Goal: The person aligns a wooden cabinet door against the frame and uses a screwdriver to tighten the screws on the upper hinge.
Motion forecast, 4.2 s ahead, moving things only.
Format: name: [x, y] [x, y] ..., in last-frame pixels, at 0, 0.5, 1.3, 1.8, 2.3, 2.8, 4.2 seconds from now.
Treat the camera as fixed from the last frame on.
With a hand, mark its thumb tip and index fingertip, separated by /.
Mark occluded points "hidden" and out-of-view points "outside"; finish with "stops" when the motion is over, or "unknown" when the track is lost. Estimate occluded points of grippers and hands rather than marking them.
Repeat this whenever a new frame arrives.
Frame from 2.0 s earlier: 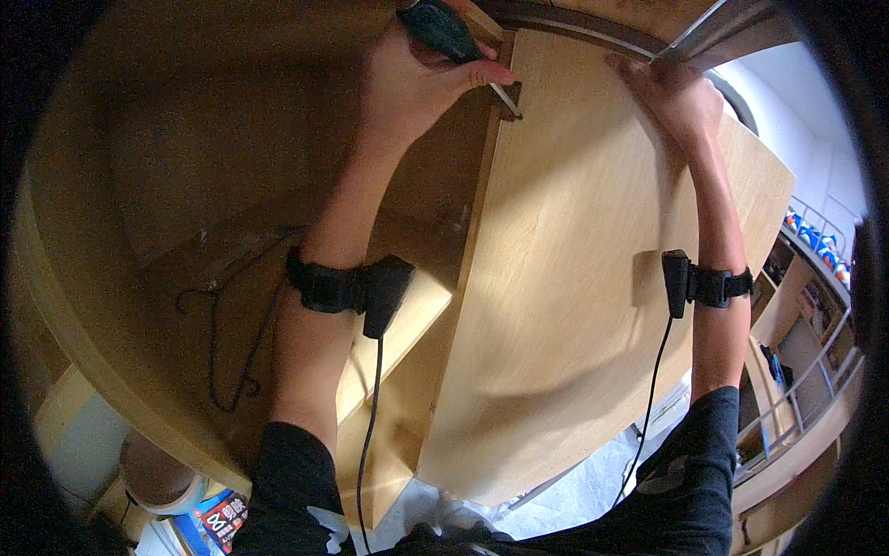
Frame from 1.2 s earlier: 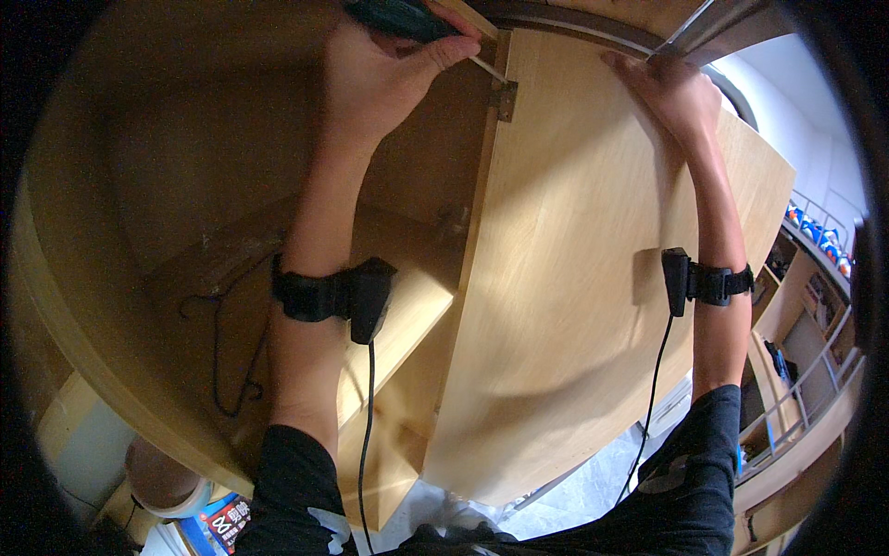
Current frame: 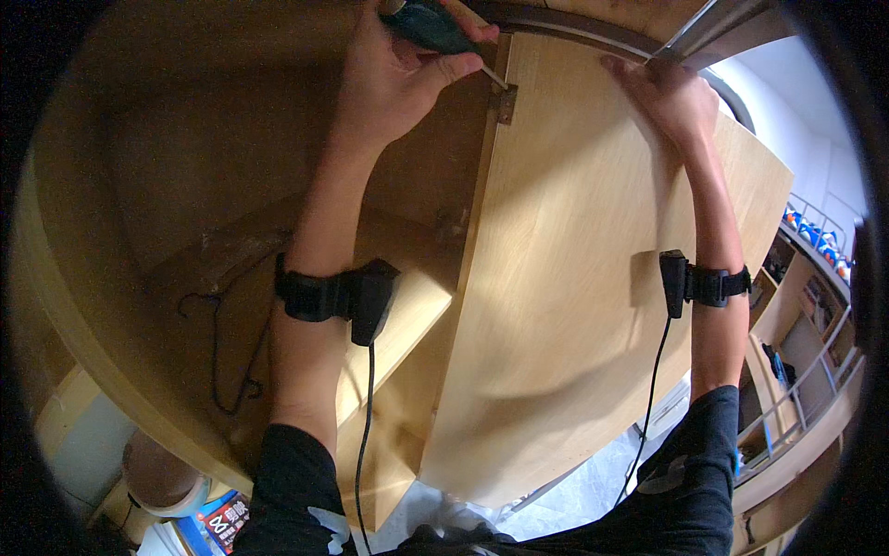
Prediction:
green-handled screwdriver: [451, 39] [474, 54] [442, 53] [437, 55] [436, 56] [438, 56] [442, 61]
left hand: [481, 50]/outside [471, 6]/outside [454, 2]/outside outside/[413, 20] [401, 8]/[383, 37] [417, 14]/[395, 31] [425, 22]/[401, 21]

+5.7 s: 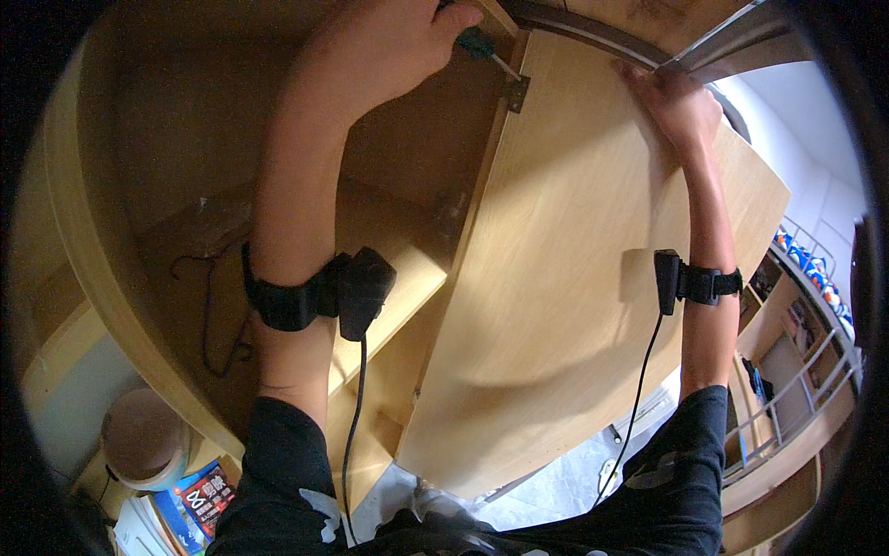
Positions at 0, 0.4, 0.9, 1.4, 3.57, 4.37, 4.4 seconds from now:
green-handled screwdriver: [475, 43] [466, 42] [473, 40] [489, 40] hidden [473, 63] [469, 62]
light wooden cabinet door: [586, 263] [587, 263] [585, 263] [586, 261] [576, 301] [591, 288] [591, 287]
left hand: [479, 2]/outside [450, 5]/[422, 10] [463, 15]/outside [477, 17]/[466, 3] unknown
right hand: [623, 68]/[658, 85] [624, 69]/[656, 76] [622, 69]/[654, 72] [626, 71]/[655, 76] [631, 70]/[660, 57] [623, 63]/[656, 76] [622, 61]/[655, 75]

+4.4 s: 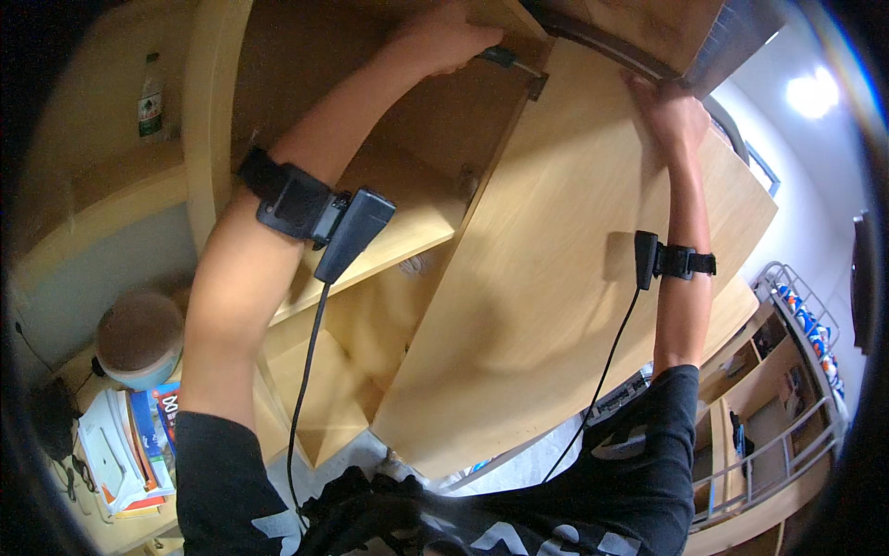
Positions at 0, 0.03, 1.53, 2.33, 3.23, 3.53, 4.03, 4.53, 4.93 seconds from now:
green-handled screwdriver: [497, 56] [495, 55] [496, 59] [507, 54] [506, 60] [509, 57] [531, 72] [499, 66] [525, 70]
left hand: [494, 33]/[459, 38] [494, 32]/[459, 38] [490, 37]/[457, 53] [508, 38]/[472, 46] [501, 59]/[490, 56] [489, 46]/[488, 28] [488, 68]/[503, 53] [498, 52]/[503, 34] [498, 55]/[509, 41]
right hand: [626, 74]/[660, 91] [626, 72]/[659, 89] [625, 71]/[655, 81] [628, 76]/[655, 79] [624, 69]/[653, 88] [621, 68]/[648, 76] [628, 74]/[654, 81] stops

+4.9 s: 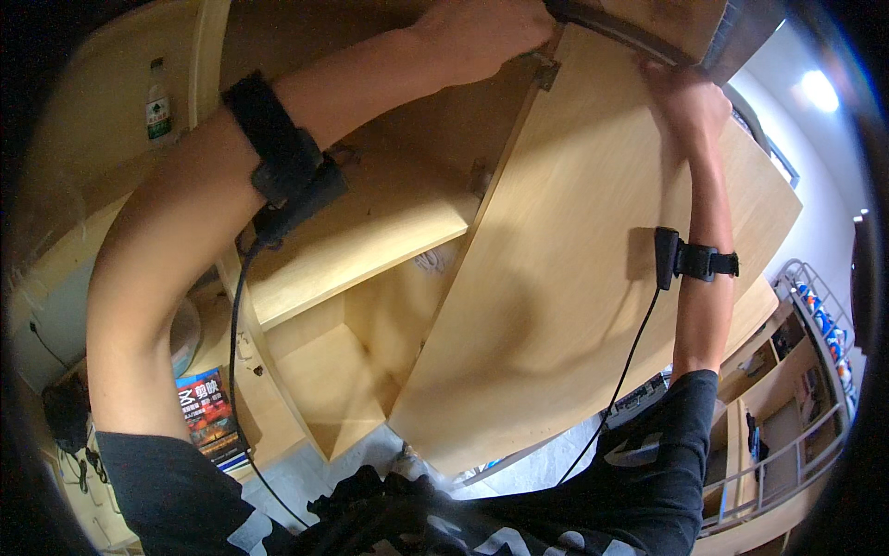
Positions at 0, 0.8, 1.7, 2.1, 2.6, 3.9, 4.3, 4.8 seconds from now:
green-handled screwdriver: [538, 57] [531, 42] [535, 53] [511, 44] [536, 53] [343, 356] [383, 366] [440, 250]
light wooden cabinet door: [594, 259] [593, 259] [595, 260] [594, 259] [593, 256] [498, 347] [501, 320] [501, 320]
left hand: [508, 42]/[518, 27] [499, 36]/[503, 34] [523, 48]/[501, 41] [512, 20]/[509, 37] [519, 42]/[487, 41] [313, 392]/[345, 350] [367, 394]/[349, 381] [386, 336]/[380, 332]
right hand: [645, 62]/[673, 71] [645, 60]/[671, 71] [647, 61]/[673, 71] [643, 57]/[670, 71] [643, 60]/[676, 76] [502, 238]/[504, 191] [370, 399]/[357, 365] [439, 245]/[428, 263]

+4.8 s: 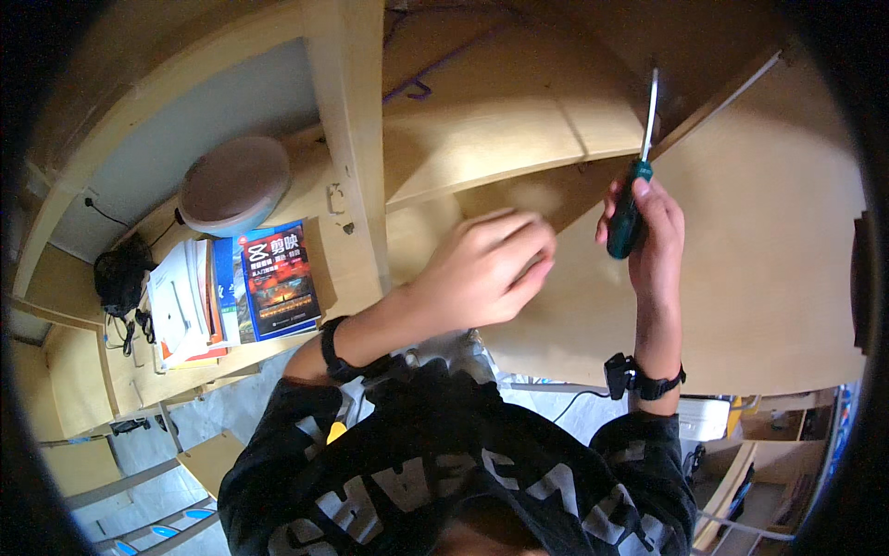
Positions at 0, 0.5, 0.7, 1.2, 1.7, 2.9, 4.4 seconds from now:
green-handled screwdriver: [638, 181] [677, 187] [682, 206] [644, 259] [650, 265] [636, 291] [612, 363]
small metal screw: hidden hidden hidden [640, 141] [650, 145] [656, 207] [611, 301]
left hand: [544, 264]/[539, 257] [601, 100]/[596, 88] [603, 96]/[595, 82] [638, 130]/[645, 129] [639, 133]/[647, 140] [654, 185]/[661, 195] [533, 250]/[535, 245]
right hand: [641, 177]/[615, 188] [688, 187]/[657, 182] [692, 206]/[667, 209] [639, 273]/[629, 278] [646, 276]/[634, 287] [637, 281]/[675, 231] [610, 332]/[614, 304]

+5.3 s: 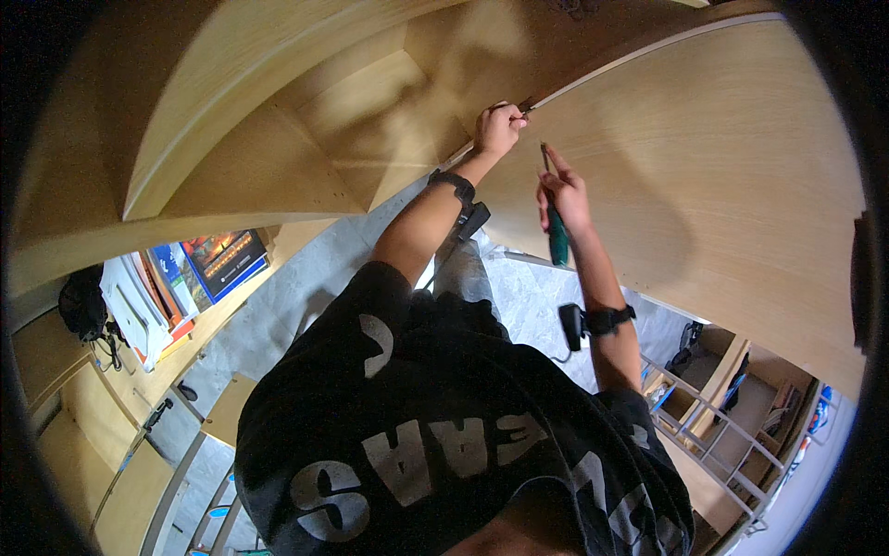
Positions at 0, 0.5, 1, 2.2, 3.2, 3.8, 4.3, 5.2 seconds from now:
green-handled screwdriver: [554, 211] [514, 182] [506, 178] [484, 161] [479, 156] stops
small metal screw: [543, 145] [527, 123] stops
left hand: [524, 121]/[518, 116] [523, 121]/[520, 117] [523, 119]/[521, 116] [465, 173]/[473, 187] [455, 181]/[453, 178] [440, 164]/[436, 167] [454, 182]/[449, 176] [448, 171]/[450, 173]
right hand: [546, 176]/[544, 148] [518, 147]/[527, 127] [515, 144]/[529, 127] [504, 133]/[525, 123] [468, 150]/[460, 151] [462, 151]/[464, 153] [464, 145]/[466, 149] [476, 144]/[474, 141]

